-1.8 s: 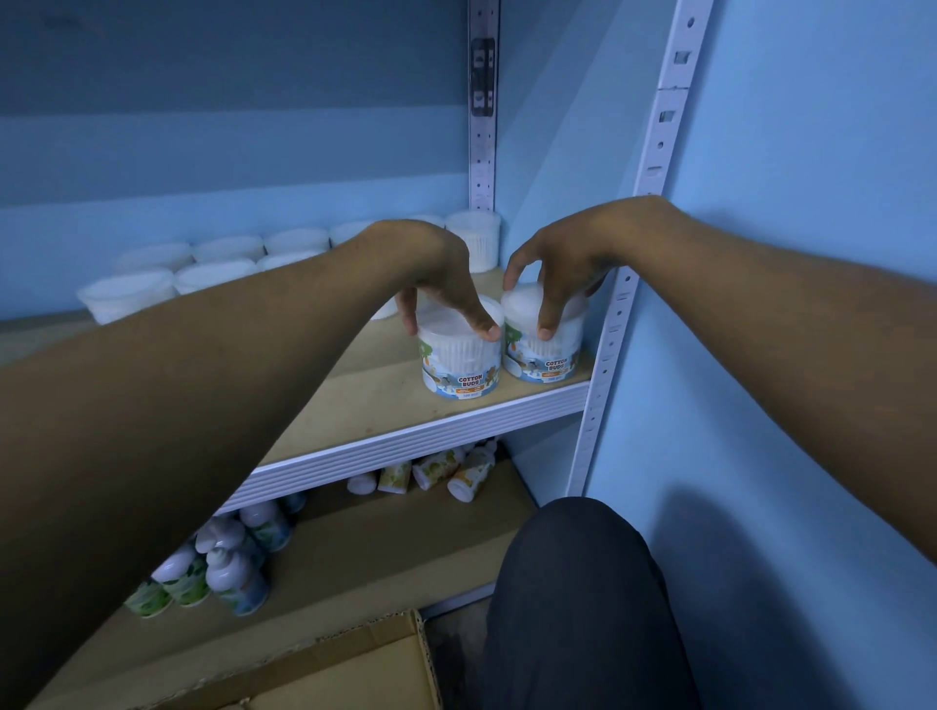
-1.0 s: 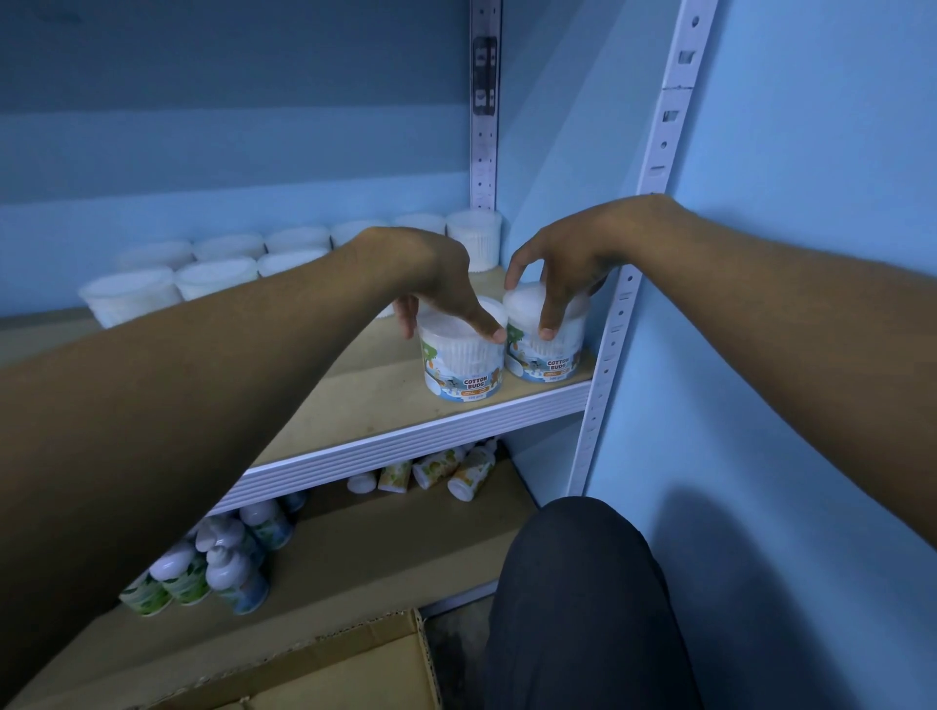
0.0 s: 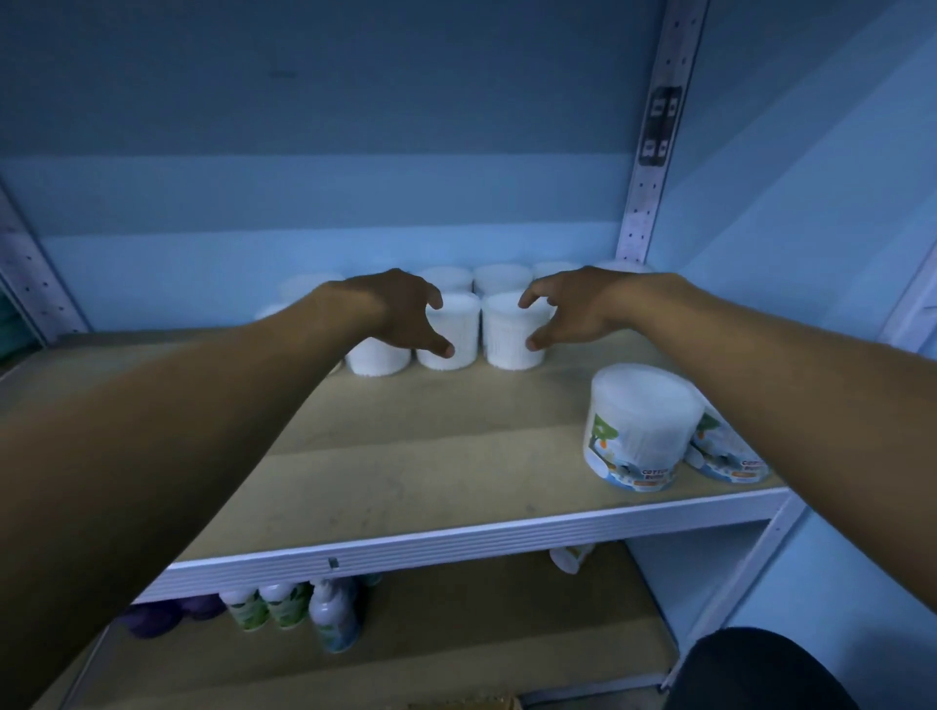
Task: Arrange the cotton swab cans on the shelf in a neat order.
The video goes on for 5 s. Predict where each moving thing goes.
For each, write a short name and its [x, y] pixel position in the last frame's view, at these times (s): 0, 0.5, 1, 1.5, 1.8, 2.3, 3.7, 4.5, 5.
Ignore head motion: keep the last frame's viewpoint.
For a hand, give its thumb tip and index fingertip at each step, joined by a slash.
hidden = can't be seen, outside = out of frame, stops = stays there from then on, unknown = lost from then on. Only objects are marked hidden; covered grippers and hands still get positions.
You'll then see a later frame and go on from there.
cotton swab can: [514, 331] [514, 331] [515, 335] [515, 337] [518, 346] [518, 369] [528, 443] stops
cotton swab can: [448, 331] [448, 331] [444, 329] [443, 331] [443, 341] [432, 369] [417, 466] stops
left hand: [454, 346]/[440, 301] [464, 330]/[452, 287] [473, 337]/[467, 287] [475, 341]/[470, 291] [475, 350]/[471, 302] [465, 379]/[461, 329] [475, 464]/[442, 395] [473, 447]/[445, 353] [481, 449]/[426, 398]
right hand: [523, 341]/[521, 300] [485, 326]/[497, 282] [479, 328]/[484, 288] [480, 332]/[483, 292] [491, 337]/[487, 300] [490, 363]/[492, 327] [490, 458]/[477, 373] [484, 437]/[503, 356] [535, 449]/[485, 385]

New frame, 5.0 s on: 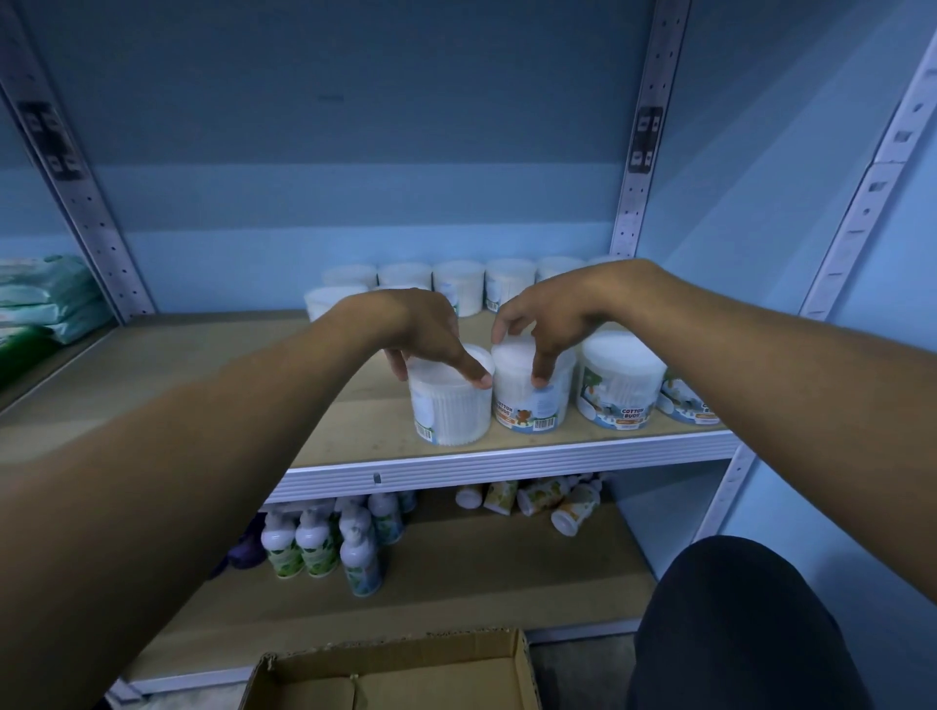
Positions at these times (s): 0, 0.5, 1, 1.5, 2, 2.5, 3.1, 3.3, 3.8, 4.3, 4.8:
cotton swab can: [531, 385] [532, 385] [538, 385] [538, 387] [540, 388] [543, 390] [543, 391] [544, 389] [524, 408] stops
cotton swab can: [331, 302] [331, 302] [331, 302] [331, 302] [331, 302] [331, 302] [331, 302] [331, 302] [331, 302] [331, 302] [338, 319]
left hand: [495, 383]/[450, 354] [468, 390]/[477, 342] [509, 378]/[445, 348] [488, 387]/[476, 348] [493, 391]/[488, 340] [494, 392]/[479, 350] [498, 390]/[478, 345] [496, 372]/[471, 328] [373, 324]/[364, 295] [343, 313]/[340, 276] [354, 324]/[353, 277]
right hand: [537, 385]/[497, 342] [505, 383]/[513, 334] [550, 383]/[502, 342] [524, 385]/[509, 336] [526, 387]/[508, 332] [530, 387]/[504, 341] [528, 389]/[505, 340] [518, 376]/[504, 333] [455, 331]/[454, 305] [385, 322]/[390, 279] [384, 321]/[380, 284]

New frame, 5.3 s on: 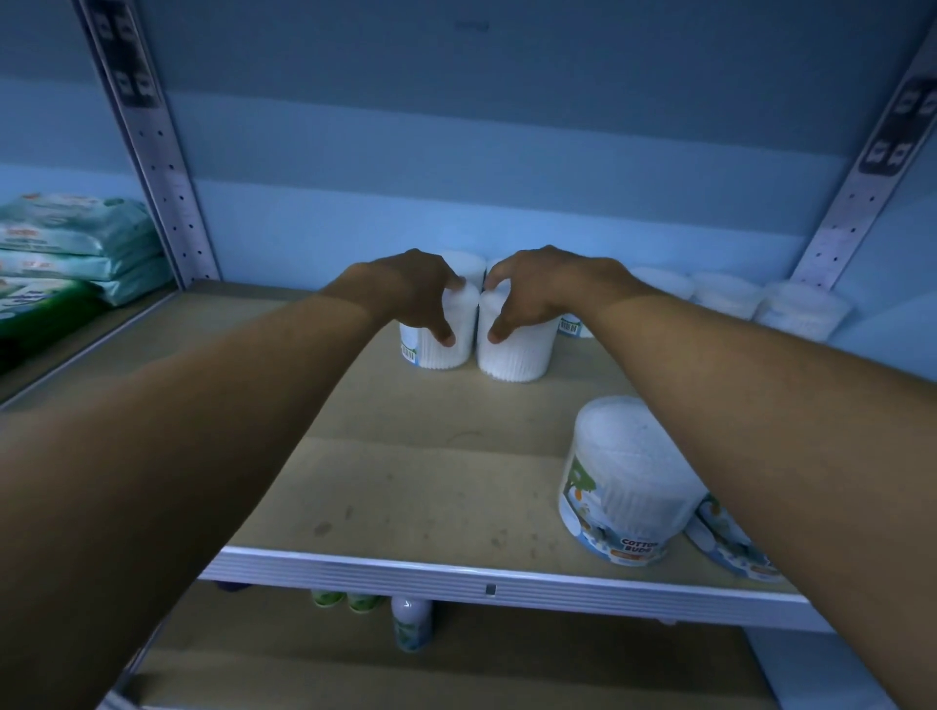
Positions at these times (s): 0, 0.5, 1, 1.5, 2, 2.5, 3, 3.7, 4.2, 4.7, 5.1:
cotton swab can: [517, 335] [505, 355] [478, 413] [475, 450] [494, 453] [494, 464] [489, 470] [504, 467] [502, 469] [501, 478] [501, 478]
cotton swab can: [438, 328] [408, 360] [342, 442] [317, 500] [331, 521] [331, 502] [333, 501] [360, 491] stops
left hand: [456, 340]/[458, 278] [438, 368]/[443, 295] [391, 415]/[401, 336] [373, 462]/[379, 376] [424, 470]/[362, 384] [386, 459]/[369, 385] [392, 464]/[358, 391] [441, 457]/[374, 362] [412, 484]/[381, 397] [438, 482]/[366, 400] [438, 475]/[365, 401]
right hand: [488, 335]/[488, 286] [474, 361]/[473, 296] [424, 394]/[436, 347] [443, 452]/[413, 381] [497, 470]/[456, 375] [435, 483]/[493, 403] [419, 470]/[492, 401] [466, 477]/[478, 368] [476, 486]/[496, 403] [482, 496]/[493, 412] [485, 496]/[496, 413]

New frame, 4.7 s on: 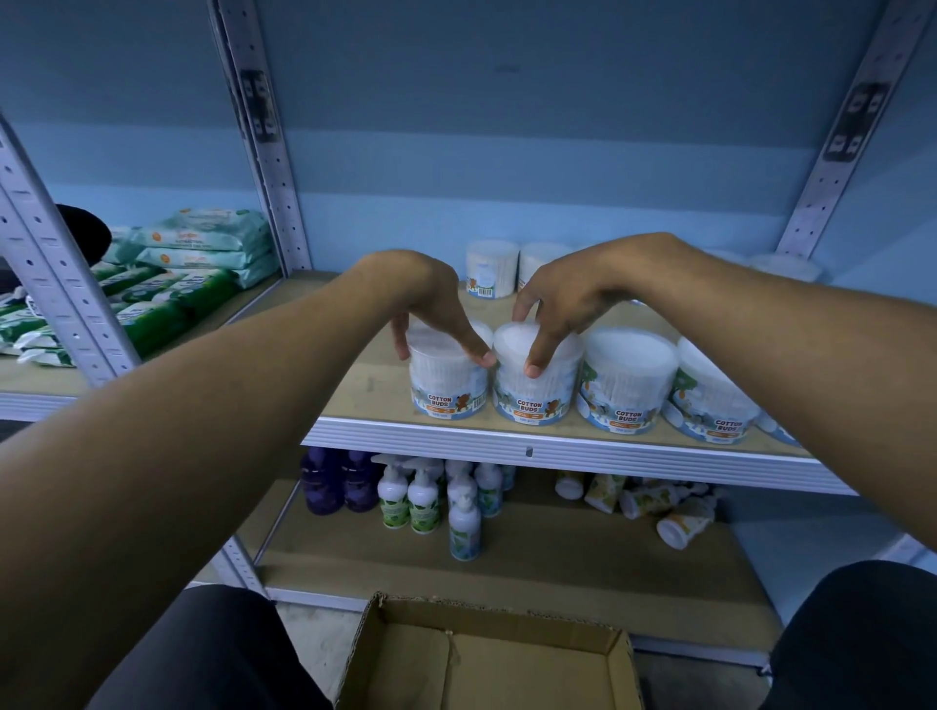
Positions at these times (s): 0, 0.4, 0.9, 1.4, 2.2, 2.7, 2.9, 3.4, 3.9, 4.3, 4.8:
left hand: [496, 365]/[443, 331] [496, 362]/[442, 331] [495, 360]/[444, 329] [503, 361]/[446, 332] [503, 324]/[462, 295] [631, 293]/[604, 268] [683, 293]/[657, 269] [737, 302]/[723, 274] [752, 267]/[744, 235] [746, 274]/[732, 245] [740, 275]/[733, 248]
right hand: [523, 374]/[528, 336] [525, 374]/[530, 337] [525, 377]/[527, 339] [528, 375]/[528, 336] [548, 335]/[543, 290] [740, 300]/[720, 278] [781, 305]/[761, 283] [799, 308]/[792, 272] [770, 270]/[784, 227] [748, 272]/[760, 233] [759, 275]/[760, 244]

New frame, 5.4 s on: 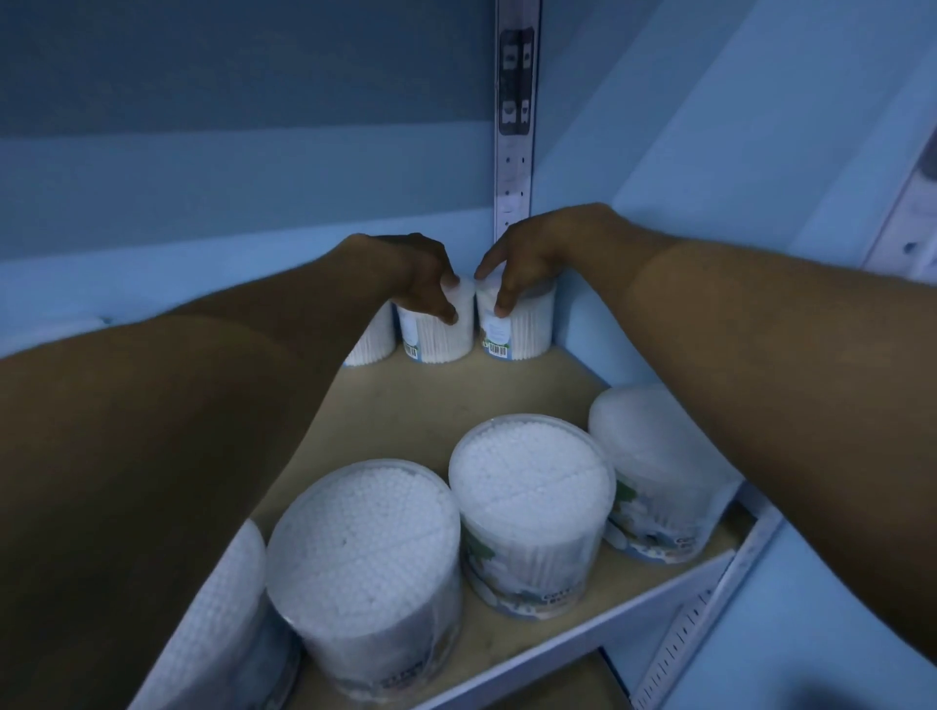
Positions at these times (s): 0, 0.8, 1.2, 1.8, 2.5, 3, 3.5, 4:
cotton swab can: [514, 315] [542, 368] stops
cotton swab can: [436, 321] [442, 378] [443, 381] stops
left hand: [461, 312]/[454, 273] [468, 365]/[454, 323] [469, 367]/[458, 319] [493, 365]/[443, 313] [496, 378]/[434, 334] [481, 375]/[444, 321] [515, 359]/[444, 328] [497, 386]/[447, 340]
right hand: [495, 308]/[480, 267] [502, 356]/[489, 323] [514, 357]/[492, 314] [513, 344]/[504, 281] [526, 359]/[528, 313] [510, 351]/[521, 300] [550, 360]/[502, 270] [524, 363]/[509, 311]

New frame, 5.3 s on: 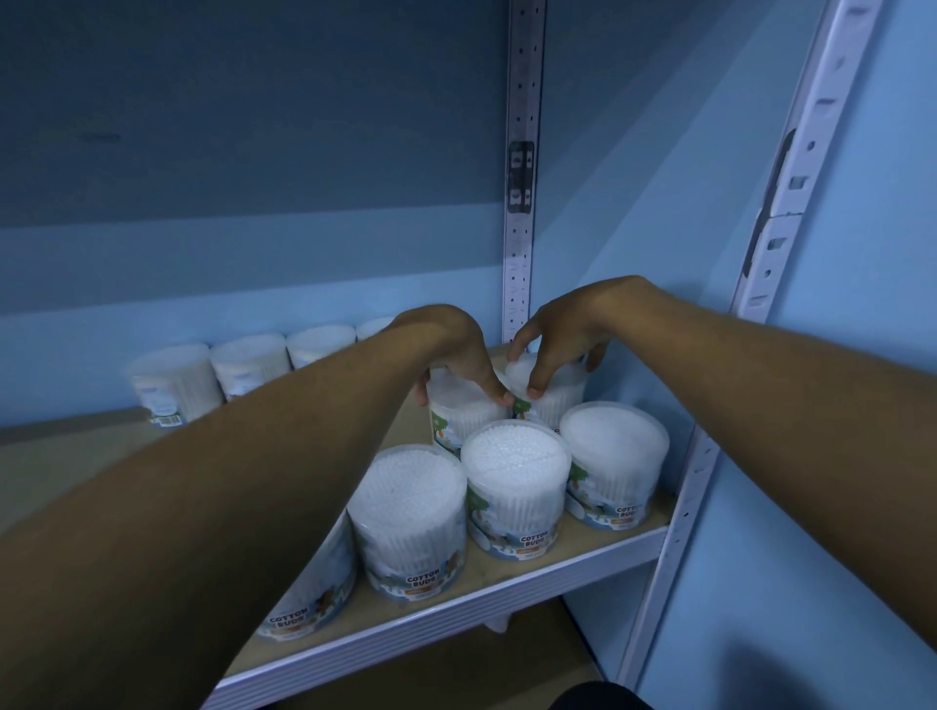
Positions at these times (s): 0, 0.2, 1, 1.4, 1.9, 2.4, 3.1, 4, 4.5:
cotton swab can: [373, 326] [373, 326] [373, 326] [373, 326] [373, 326] [373, 326] [366, 352] [362, 382] [333, 416]
cotton swab can: [321, 344] [321, 344] [321, 344] [321, 344] [321, 344] [321, 344] [303, 363] [291, 392] [247, 434]
left hand: [512, 408]/[462, 368] [516, 411]/[464, 370] [525, 417]/[465, 375] [525, 415]/[466, 376] [431, 385]/[387, 366] [337, 369]/[319, 339] [346, 364]/[341, 322] [343, 388]/[332, 348] [314, 415]/[304, 384]
right hand: [531, 400]/[510, 359] [534, 402]/[513, 362] [542, 412]/[518, 370] [539, 410]/[519, 365] [473, 374]/[462, 337] [390, 375]/[389, 334] [359, 353]/[365, 311] [364, 380]/[366, 346] [342, 401]/[336, 363]

